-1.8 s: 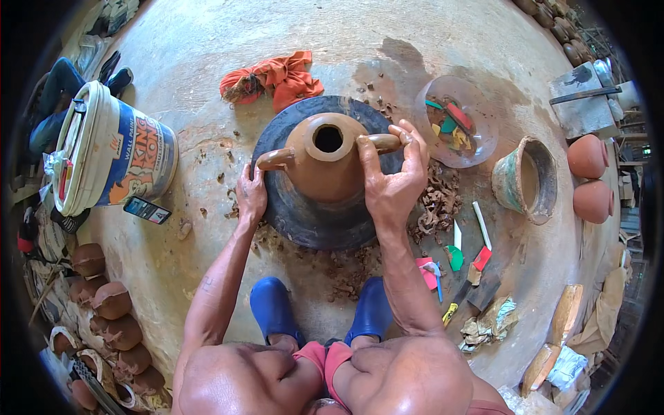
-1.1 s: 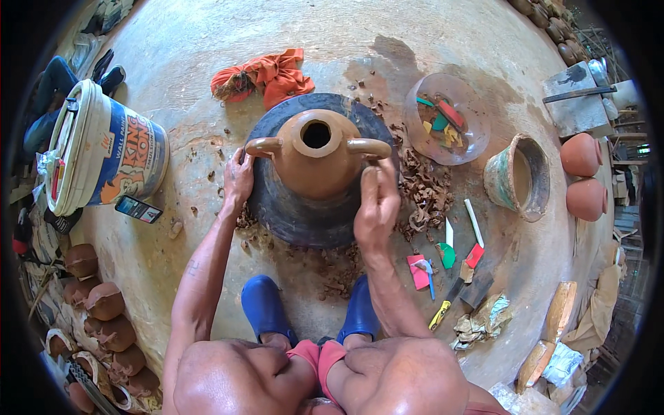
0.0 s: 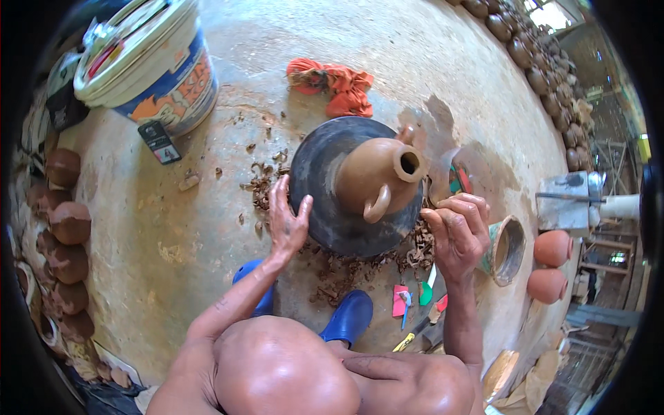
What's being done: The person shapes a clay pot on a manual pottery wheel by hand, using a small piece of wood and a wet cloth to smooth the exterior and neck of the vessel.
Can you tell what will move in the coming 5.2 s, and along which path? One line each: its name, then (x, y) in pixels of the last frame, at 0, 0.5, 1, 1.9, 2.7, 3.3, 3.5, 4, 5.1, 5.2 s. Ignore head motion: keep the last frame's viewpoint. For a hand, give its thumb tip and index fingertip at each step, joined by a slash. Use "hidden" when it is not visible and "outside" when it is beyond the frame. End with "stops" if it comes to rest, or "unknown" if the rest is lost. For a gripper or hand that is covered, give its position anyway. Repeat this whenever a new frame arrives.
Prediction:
brown two-handled clay pot: (378, 178) (351, 182) (335, 183) (356, 180) (356, 184) (357, 182) (358, 181) (358, 182) (381, 176) (375, 176)
left hand: (309, 198)/(284, 176) (319, 163)/(302, 144) (319, 160)/(305, 143) (327, 144)/(318, 129) (330, 142)/(322, 126) (330, 142)/(322, 126) (327, 144)/(319, 128) (328, 143)/(319, 128) (316, 177)/(298, 161) (302, 180)/(284, 165)
right hand: (423, 217)/(435, 210) (361, 184)/(365, 156) (345, 163)/(352, 136) (371, 176)/(375, 164) (353, 152)/(364, 136) (355, 141)/(372, 137) (363, 129)/(383, 134) (370, 152)/(380, 139) (338, 217)/(358, 185) (324, 209)/(350, 174)

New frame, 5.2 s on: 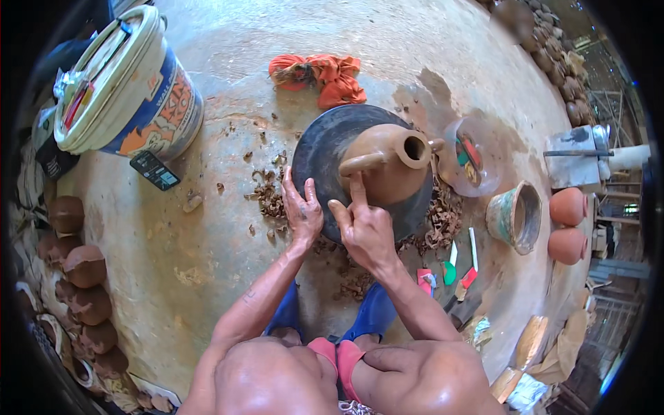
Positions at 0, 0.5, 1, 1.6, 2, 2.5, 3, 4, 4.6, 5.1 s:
right hand: (336, 206)/(358, 166) (334, 216)/(357, 172) (335, 213)/(358, 170) (329, 210)/(352, 169) (338, 208)/(358, 172) (325, 216)/(360, 171) (352, 223)/(361, 220) (344, 211)/(384, 160) (355, 201)/(378, 161) (341, 214)/(345, 195)

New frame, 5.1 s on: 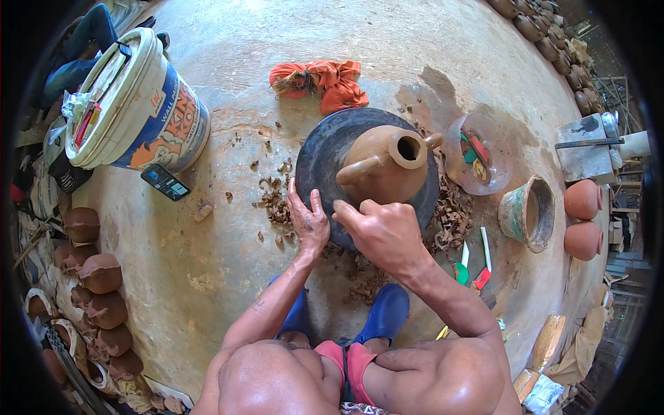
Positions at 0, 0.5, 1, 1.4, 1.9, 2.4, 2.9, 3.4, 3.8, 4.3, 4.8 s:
dark round pottery wheel: (367, 182) (366, 180) (368, 181) (359, 182) (359, 182) (343, 184) (352, 184) stops
left hand: (315, 190)/(292, 178) (313, 189)/(290, 178) (307, 170)/(290, 154) (301, 168)/(286, 153) (301, 164)/(285, 154) (281, 166)/(279, 159) (286, 167)/(277, 160) (296, 173)/(286, 164) (296, 173)/(283, 161) (295, 170)/(284, 159) (292, 169)/(281, 158)
right hand: (339, 219)/(342, 200) (342, 229)/(366, 181) (446, 178)/(455, 174) (420, 152)/(436, 146) (440, 165)/(452, 154) (525, 214)/(526, 212) (511, 191)/(511, 194) (416, 158)/(433, 144) (422, 151)/(431, 146) (416, 158)/(430, 143) (432, 152)/(436, 148)

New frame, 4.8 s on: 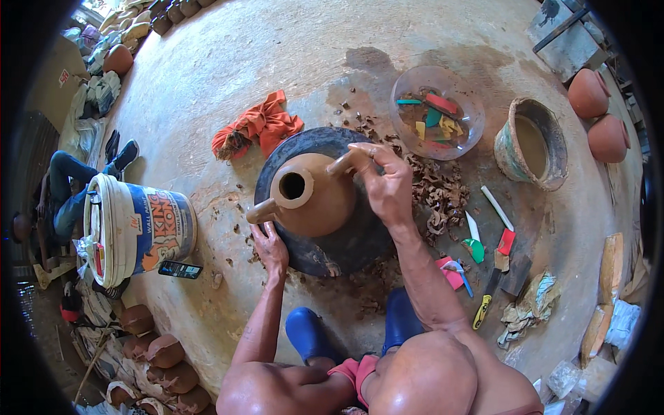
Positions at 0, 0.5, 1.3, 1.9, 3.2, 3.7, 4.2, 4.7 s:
right hand: (354, 155)/(359, 146) (373, 188)/(353, 170) (369, 196)/(352, 177) (353, 196)/(345, 175) (355, 163)/(357, 152) (360, 171)/(353, 147) (351, 171)/(352, 157) (346, 172)/(350, 162)

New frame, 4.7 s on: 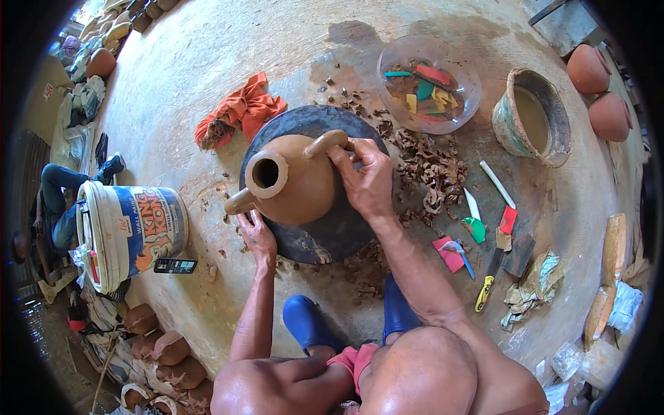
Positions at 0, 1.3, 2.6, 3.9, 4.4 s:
left hand: (252, 205)/(241, 199) (252, 206)/(239, 198) (250, 193)/(246, 185) stops
right hand: (330, 152)/(335, 141) (347, 173)/(344, 156) (341, 167)/(349, 139) (336, 158)/(354, 143) (362, 140)/(359, 152)

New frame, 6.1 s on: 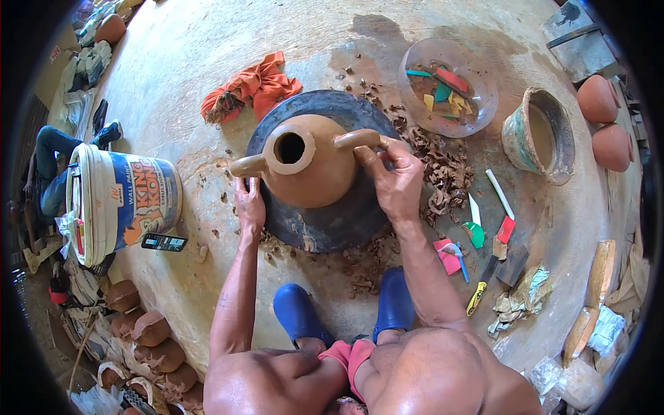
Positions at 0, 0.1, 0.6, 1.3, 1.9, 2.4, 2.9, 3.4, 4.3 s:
brown two-handled clay pot: (308, 161) (306, 161) (305, 162) (307, 162) (303, 164) (307, 162) (307, 162) (325, 156) (329, 155)
left hand: (252, 173)/(248, 166) (253, 174)/(248, 167) (254, 175)/(247, 168) (255, 175)/(248, 169) (257, 176)/(247, 168) (258, 174)/(248, 166) (257, 176)/(247, 167) (260, 170)/(248, 161) (265, 140)/(259, 132)
right hand: (360, 150)/(365, 141) (356, 147)/(365, 138) (355, 147)/(360, 136) (361, 175)/(353, 147) (352, 159)/(353, 131) (370, 160)/(378, 145) (339, 127)/(358, 120) (373, 151)/(389, 126) (395, 183)/(399, 185)

